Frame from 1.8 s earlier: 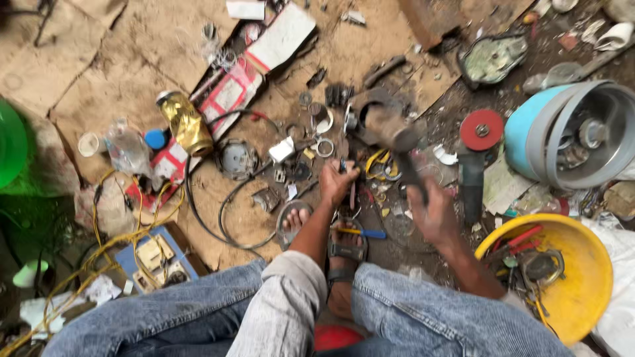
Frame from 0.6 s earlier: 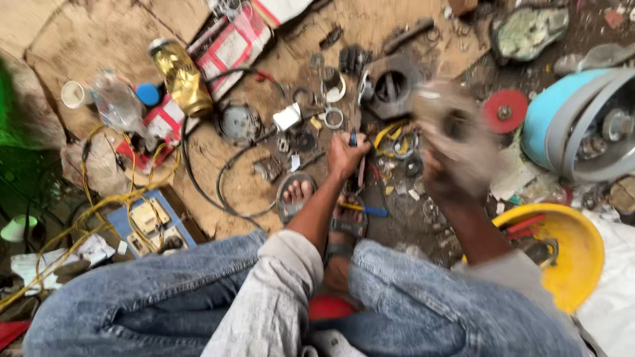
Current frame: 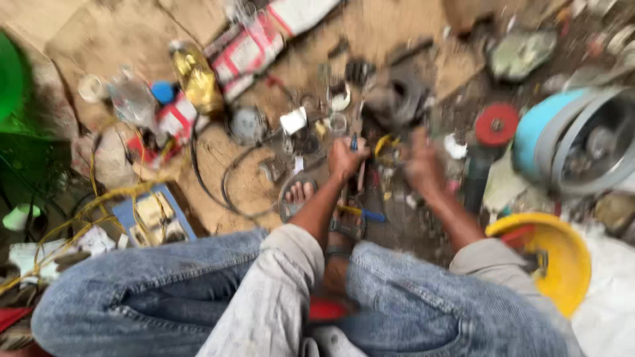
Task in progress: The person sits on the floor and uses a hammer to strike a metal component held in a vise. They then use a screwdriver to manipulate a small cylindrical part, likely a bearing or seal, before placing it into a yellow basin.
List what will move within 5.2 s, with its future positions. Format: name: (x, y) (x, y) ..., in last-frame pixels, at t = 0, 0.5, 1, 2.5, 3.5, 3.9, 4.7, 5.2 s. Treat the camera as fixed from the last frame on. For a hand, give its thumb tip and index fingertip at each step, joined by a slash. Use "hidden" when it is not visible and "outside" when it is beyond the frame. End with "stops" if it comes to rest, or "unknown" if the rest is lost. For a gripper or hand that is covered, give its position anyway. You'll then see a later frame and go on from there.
rusty hammer: (397, 119) (398, 116) (406, 110) (406, 204) stops
pink-handled pliers: (359, 149) (361, 146) (360, 144) (348, 211) (287, 186) stops
small cylindrical metal part: (372, 111) (369, 102) (366, 94) (404, 199) (323, 116) (383, 187) outside outside
flat metal plate with round recess: hidden hidden hidden hidden (361, 186) (360, 192) (357, 205) (357, 205)
left hand: (368, 155)/(359, 160) (370, 158)/(351, 153) (369, 161)/(350, 159) (360, 256)/(352, 228) (325, 122)/(328, 100) (375, 198)/(388, 166) outside/(466, 338) outside/(408, 339)
right hand: (404, 148)/(410, 144) (406, 152)/(419, 139) (407, 142)/(421, 130) (416, 205)/(410, 196) (370, 189)/(373, 180) (457, 206)/(457, 178) outside outside

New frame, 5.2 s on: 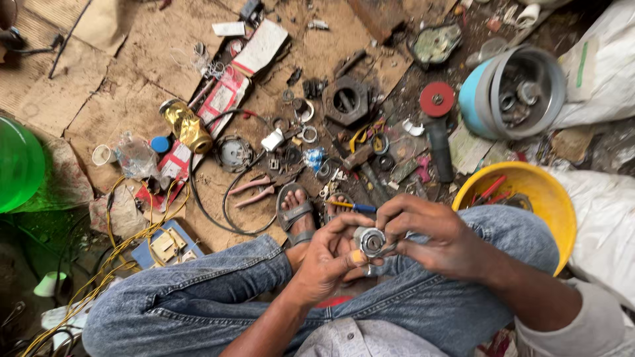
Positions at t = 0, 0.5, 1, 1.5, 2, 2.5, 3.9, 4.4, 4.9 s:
small cylindrical metal part: (370, 241) (349, 227) (357, 240) (358, 248) (356, 245) (358, 246) stops
left hand: (364, 255)/(370, 223) (346, 242)/(349, 210) (362, 265)/(347, 208) (369, 267)/(348, 231) (364, 263)/(350, 225) (367, 263)/(351, 226) (372, 273)/(355, 228) stops
right hand: (392, 250)/(388, 237) (415, 218)/(397, 194) (377, 257)/(356, 222) (379, 262)/(358, 229) (373, 257)/(364, 237) (372, 260)/(369, 248) (373, 262)/(366, 241) (373, 265)/(364, 241) (376, 264)/(368, 237)

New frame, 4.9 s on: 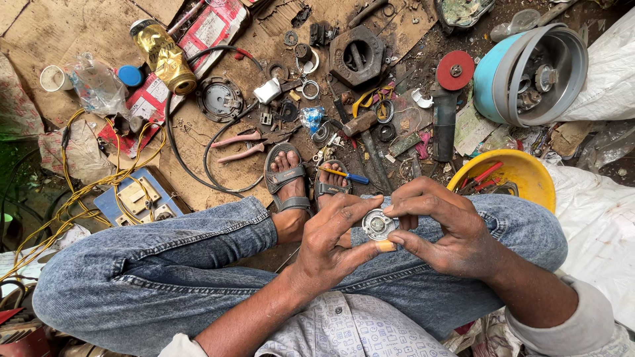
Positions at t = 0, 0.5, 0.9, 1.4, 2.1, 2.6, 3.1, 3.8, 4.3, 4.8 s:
small cylindrical metal part: (378, 224) (375, 219) (384, 213) (384, 216) (381, 217) (379, 217) (374, 220) (374, 231) (375, 231) (370, 243)
left hand: (387, 252)/(379, 200) (383, 254)/(369, 193) (371, 238)/(372, 198) (377, 238)/(376, 201) (376, 231)/(383, 198) (372, 227)/(383, 202) (366, 223)/(372, 214) (352, 224)/(372, 216) (344, 216)/(377, 212) (340, 216)/(378, 224)
right hand: (393, 242)/(390, 213) (387, 246)/(375, 210) (398, 232)/(389, 199) (398, 235)/(390, 206) (396, 239)/(392, 211) (392, 239)/(393, 210) (386, 239)/(370, 200) (381, 260)/(369, 213) (379, 255)/(371, 209) (372, 268)/(368, 215)

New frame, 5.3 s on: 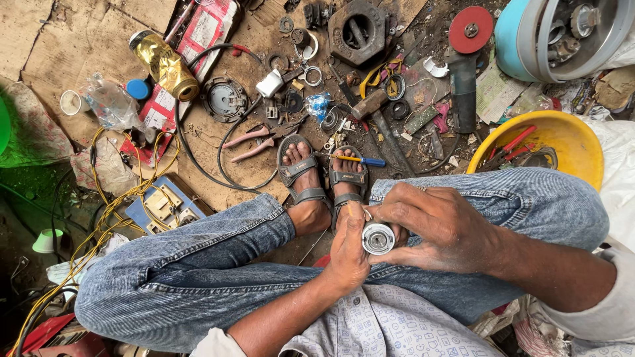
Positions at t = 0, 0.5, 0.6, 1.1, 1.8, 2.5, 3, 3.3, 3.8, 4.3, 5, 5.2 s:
small cylindrical metal part: (377, 238) (379, 240) (378, 238) (379, 237) (377, 229) (385, 206) (385, 202) (406, 198) (618, 72) hidden hidden hidden
flat metal plate with round recess: (330, 119) (330, 119) (330, 119) (330, 119) (330, 119) (330, 119) (330, 119) (330, 119) (330, 119) (330, 119) (336, 106) (340, 104)
left hand: (351, 210)/(388, 227) (353, 210)/(386, 225) (354, 211)/(384, 223) (360, 205)/(394, 229) (349, 206)/(379, 222) (365, 211)/(370, 208) (372, 218)/(371, 218) (362, 208)/(365, 204) (339, 151)/(340, 148) (284, 145)/(279, 142) (332, 114)/(320, 109) (333, 108)/(324, 108)
right hand: (379, 266)/(370, 212) (380, 266)/(373, 215) (381, 266)/(375, 216) (381, 267)/(380, 219) (385, 253)/(371, 206) (400, 228)/(374, 192) (405, 210)/(375, 182) (422, 202)/(391, 175) (631, 62)/(633, 51) (512, 61)/(515, 60) (401, 116)/(401, 104) (396, 113)/(394, 104)

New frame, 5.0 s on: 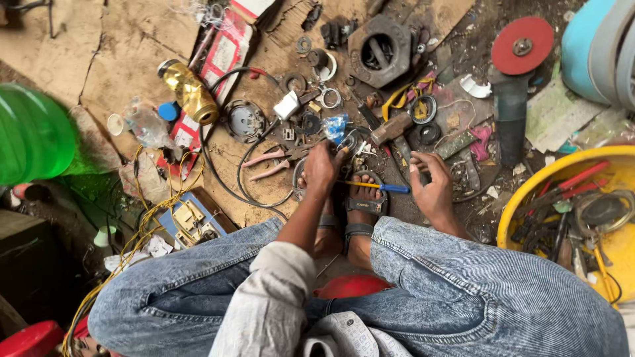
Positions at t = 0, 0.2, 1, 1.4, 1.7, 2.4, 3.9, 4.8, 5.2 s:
flat metal plate with round recess: (346, 145) (348, 145) (350, 334) (334, 322) (336, 315) (318, 322) (338, 295) (264, 247) (291, 249)
left hand: (343, 152)/(331, 145) (342, 149)/(333, 147) outside/(348, 316) (315, 307)/(355, 294) (324, 304)/(339, 293) (266, 285)/(354, 270) (345, 307)/(349, 292) (280, 248)/(265, 243) (302, 254)/(294, 241)
right hand: (412, 165)/(413, 152) (406, 162)/(405, 152) (392, 320)/(372, 304) (353, 332)/(335, 319) (340, 346)/(341, 310) (328, 348)/(313, 333) (371, 300)/(370, 284) (402, 181)/(395, 168) (379, 186)/(376, 175)

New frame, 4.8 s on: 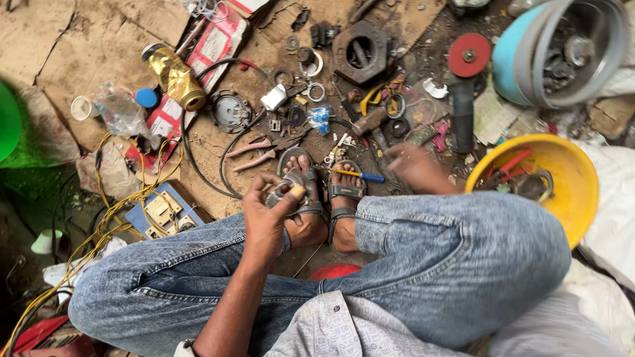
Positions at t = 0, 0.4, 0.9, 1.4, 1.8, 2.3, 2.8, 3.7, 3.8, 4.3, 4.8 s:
flat metal plate with round recess: (285, 190) (312, 190) (305, 220) (285, 224) (285, 221) (289, 220) (279, 219) (286, 243) stops
yellow and blue screwdriver: (358, 175) (365, 163) (442, 203) (370, 254) (367, 250) (365, 250) (364, 250) (374, 263) stops
left hand: (299, 193)/(285, 188) (322, 195)/(314, 185) (273, 189)/(305, 196) (251, 199)/(280, 209) (256, 201)/(277, 209) (254, 197)/(276, 207) (247, 196)/(274, 210) (262, 208)/(280, 225) (264, 211)/(280, 227) (261, 211)/(280, 228) (260, 220)/(273, 231)
right hand: (395, 151)/(389, 141) (374, 159)/(371, 150) (460, 223)/(447, 189) (394, 274)/(379, 255) (391, 271)/(373, 251) (390, 271)/(368, 251) (388, 270)/(373, 252) (392, 280)/(381, 258) stops

